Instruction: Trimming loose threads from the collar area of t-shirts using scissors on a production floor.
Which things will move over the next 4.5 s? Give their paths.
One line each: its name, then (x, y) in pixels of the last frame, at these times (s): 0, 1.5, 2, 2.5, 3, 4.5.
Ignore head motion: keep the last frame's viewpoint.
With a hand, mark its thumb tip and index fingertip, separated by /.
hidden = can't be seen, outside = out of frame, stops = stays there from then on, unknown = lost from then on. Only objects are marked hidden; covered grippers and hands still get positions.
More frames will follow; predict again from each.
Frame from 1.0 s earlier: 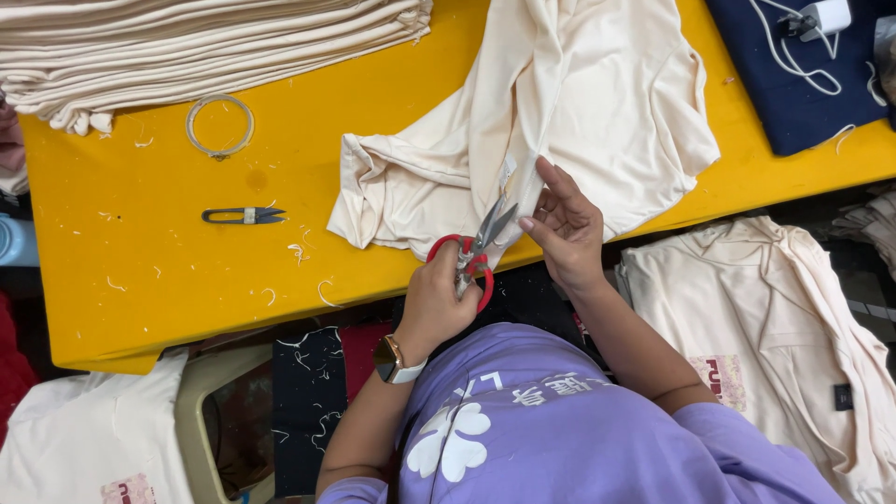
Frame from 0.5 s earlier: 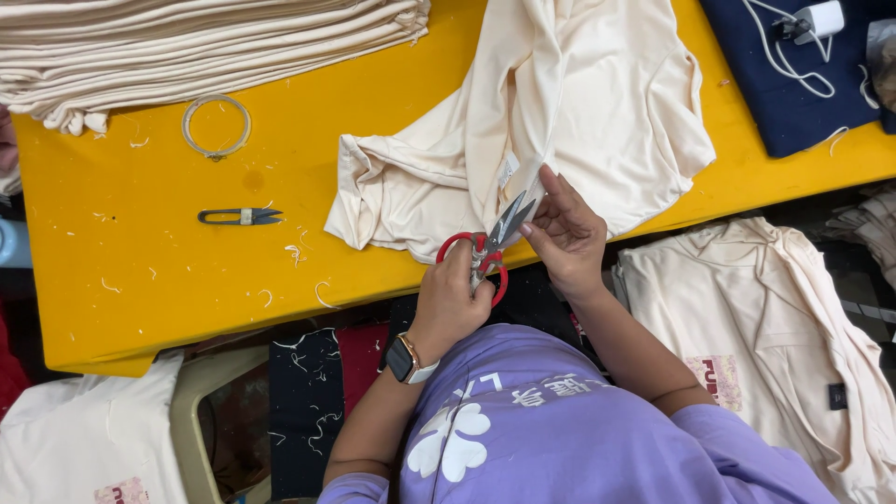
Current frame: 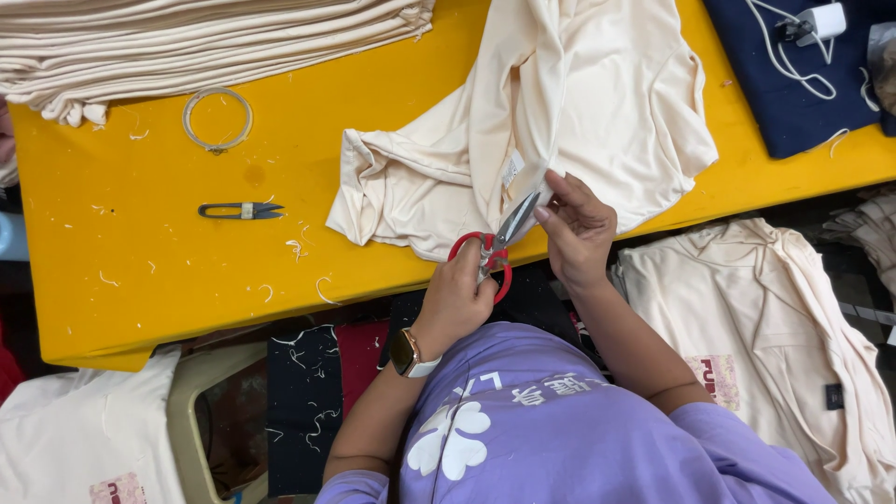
red-handled scissors: (494, 252) (461, 233) (441, 235) (256, 228) (333, 222) (469, 165)
cream t-shirt: (546, 133) (540, 131) (524, 128) (484, 163) (494, 157) (509, 121)
left hand: (486, 282)/(487, 259) (490, 252)/(472, 223) (465, 249)/(454, 225) (313, 259)/(299, 228) (361, 217)/(349, 208) (491, 179)/(477, 151)
right hand: (538, 214)/(559, 174) (513, 229)/(533, 172) (736, 81)/(760, 54) (600, 89)/(586, 88) outside (548, 72)/(544, 71)

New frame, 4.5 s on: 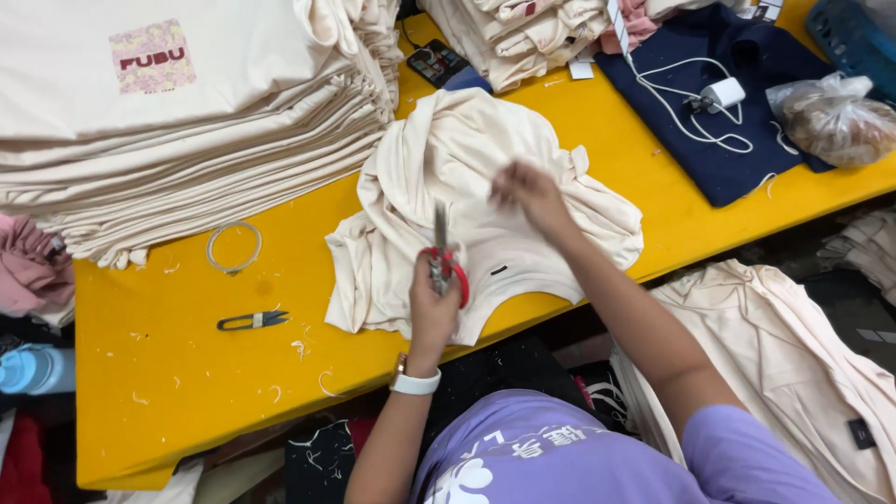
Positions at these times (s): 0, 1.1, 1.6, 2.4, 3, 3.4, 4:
red-handled scissors: (442, 260) (442, 281) (468, 234) (424, 264) (424, 258) (415, 261) (415, 261)
left hand: (459, 271)/(444, 250) (479, 294)/(455, 274) (504, 242)/(483, 232) (428, 273)/(417, 267) (435, 264)/(417, 262) (482, 275)/(468, 282) (476, 268)/(468, 279)
right hand: (495, 177)/(493, 176) (528, 110)/(522, 113) (543, 203)/(547, 197) outside (699, 195)/(710, 189) (680, 182)/(671, 219) (676, 186)/(689, 218)

